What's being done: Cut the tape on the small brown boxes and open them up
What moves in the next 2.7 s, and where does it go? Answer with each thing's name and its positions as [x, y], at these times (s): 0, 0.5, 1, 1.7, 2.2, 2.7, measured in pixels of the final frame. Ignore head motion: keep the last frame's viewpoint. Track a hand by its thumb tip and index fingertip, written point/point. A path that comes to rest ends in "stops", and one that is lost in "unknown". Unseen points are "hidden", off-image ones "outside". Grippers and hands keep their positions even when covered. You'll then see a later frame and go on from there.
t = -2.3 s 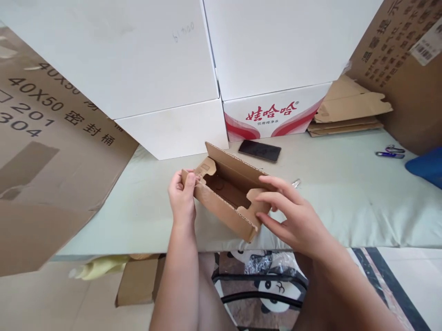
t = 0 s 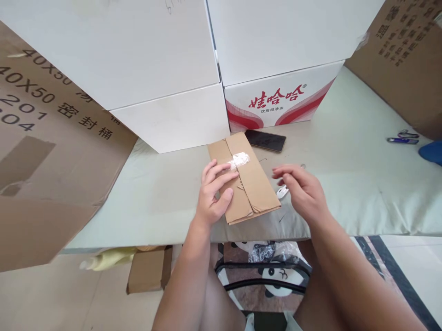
small brown cardboard box: [243, 177] [245, 178] [269, 190] [269, 194] [268, 194] [273, 194]
white utility knife: [282, 191] [298, 174] [364, 186] [330, 198] [314, 203] [364, 187]
left hand: [232, 188]/[238, 176] [234, 191]/[241, 176] [261, 211]/[266, 187] [269, 217]/[272, 192] [269, 216]/[273, 192] [262, 212]/[267, 192]
right hand: [281, 175]/[272, 175] [300, 168]/[295, 166] [347, 168]/[339, 174] [284, 183]/[279, 177] [281, 187]/[274, 182] [343, 185]/[341, 184]

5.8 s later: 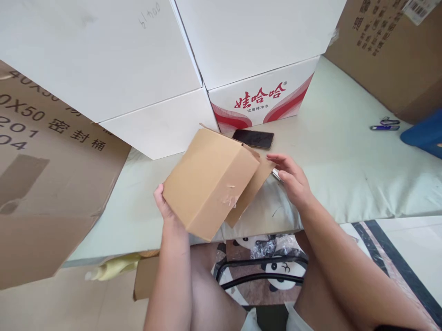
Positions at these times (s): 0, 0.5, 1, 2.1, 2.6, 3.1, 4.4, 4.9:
small brown cardboard box: [215, 182] [225, 186] [221, 174] [228, 205] [251, 192] [433, 128] [328, 92] [328, 92]
black smartphone: [253, 139] [253, 139] [253, 139] [253, 139] [253, 139] [253, 139] [243, 145] hidden
left hand: [161, 182]/[177, 181] [172, 181]/[183, 182] [170, 182]/[184, 175] unknown
right hand: [273, 171]/[268, 158] [290, 159]/[292, 151] [233, 206]/[229, 195] [261, 177]/[260, 169] [294, 214]/[286, 200] [410, 201]/[409, 202] [242, 150]/[238, 135] [199, 169]/[196, 163]

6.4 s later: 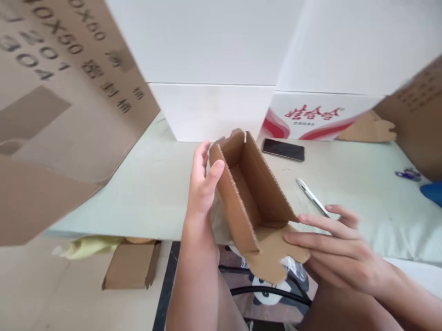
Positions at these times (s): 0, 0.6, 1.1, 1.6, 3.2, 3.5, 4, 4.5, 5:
small brown cardboard box: [254, 202] [313, 172] [304, 176] [278, 187] [287, 189] [293, 198] [308, 177] [311, 185] [350, 184]
white utility knife: [312, 198] [312, 198] [312, 198] [312, 198] [312, 198] [312, 198] [312, 198] [312, 198] [327, 190]
left hand: [221, 159]/[208, 142] [246, 160]/[230, 147] [237, 167]/[225, 152] [235, 174]/[221, 153] [236, 168]/[238, 161] unknown
right hand: [306, 243]/[309, 266] [313, 199]/[320, 207] [300, 206]/[298, 200] [331, 236]/[314, 212] [317, 197]/[289, 186] [306, 203]/[295, 186] [332, 195]/[301, 181] [320, 200]/[310, 176] [305, 190]/[301, 176]

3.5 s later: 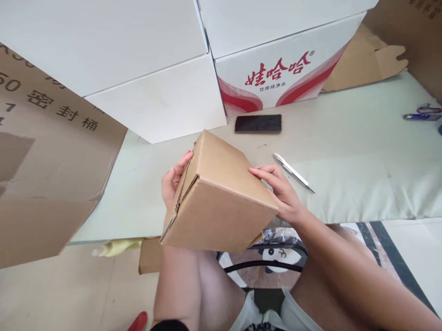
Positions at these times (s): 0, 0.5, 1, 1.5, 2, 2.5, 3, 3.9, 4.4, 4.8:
small brown cardboard box: [218, 193] [234, 166] [251, 170] [246, 172] [246, 173] [258, 174] [245, 171] stops
white utility knife: [294, 173] [294, 173] [294, 173] [302, 163] [315, 148] [366, 177] [285, 195] [263, 193] [268, 197] [277, 209]
right hand: [261, 188]/[248, 171] [285, 174]/[257, 163] [275, 181]/[267, 156] [272, 170]/[269, 153] [308, 141]/[306, 134] [336, 159]/[335, 162] [261, 181]/[267, 180] [258, 187]/[256, 186] [261, 188]/[260, 192] [268, 196]/[268, 201]

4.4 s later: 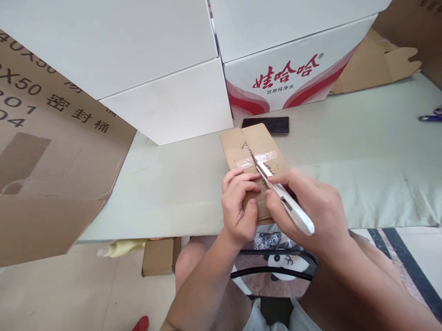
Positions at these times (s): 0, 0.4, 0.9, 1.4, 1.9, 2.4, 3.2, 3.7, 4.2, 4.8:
small brown cardboard box: [254, 171] [255, 171] [260, 173] [265, 173] [256, 167] [249, 165] [244, 161] stops
white utility knife: [285, 196] [296, 209] [323, 227] [375, 209] [331, 160] [303, 164] stops
left hand: [256, 195]/[262, 196] [256, 197]/[260, 195] [254, 197]/[259, 193] [259, 200]/[258, 194] [259, 210]/[237, 175] [242, 202]/[222, 171] [235, 195]/[212, 165] stops
right hand: [273, 188]/[272, 192] [280, 197]/[281, 202] [294, 208]/[297, 217] [339, 201]/[344, 195] [300, 170]/[312, 149] [288, 177]/[294, 173] [238, 305]/[238, 293] [228, 296]/[220, 290] [227, 303]/[212, 302] [229, 317]/[218, 314]

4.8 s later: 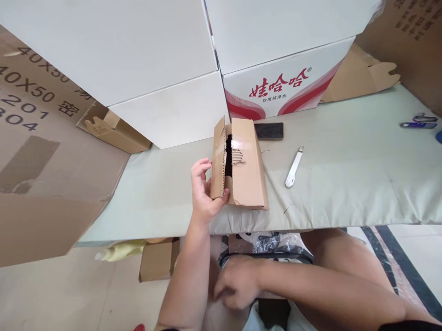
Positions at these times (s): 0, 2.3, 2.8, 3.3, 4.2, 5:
small brown cardboard box: [240, 165] [299, 253] [294, 242] [288, 238] [252, 195] [239, 175]
right hand: [228, 315]/[216, 313] [327, 144]/[322, 174] [340, 140]/[331, 171] [317, 150]/[306, 154] [287, 172]/[282, 156] [256, 213]/[251, 201]

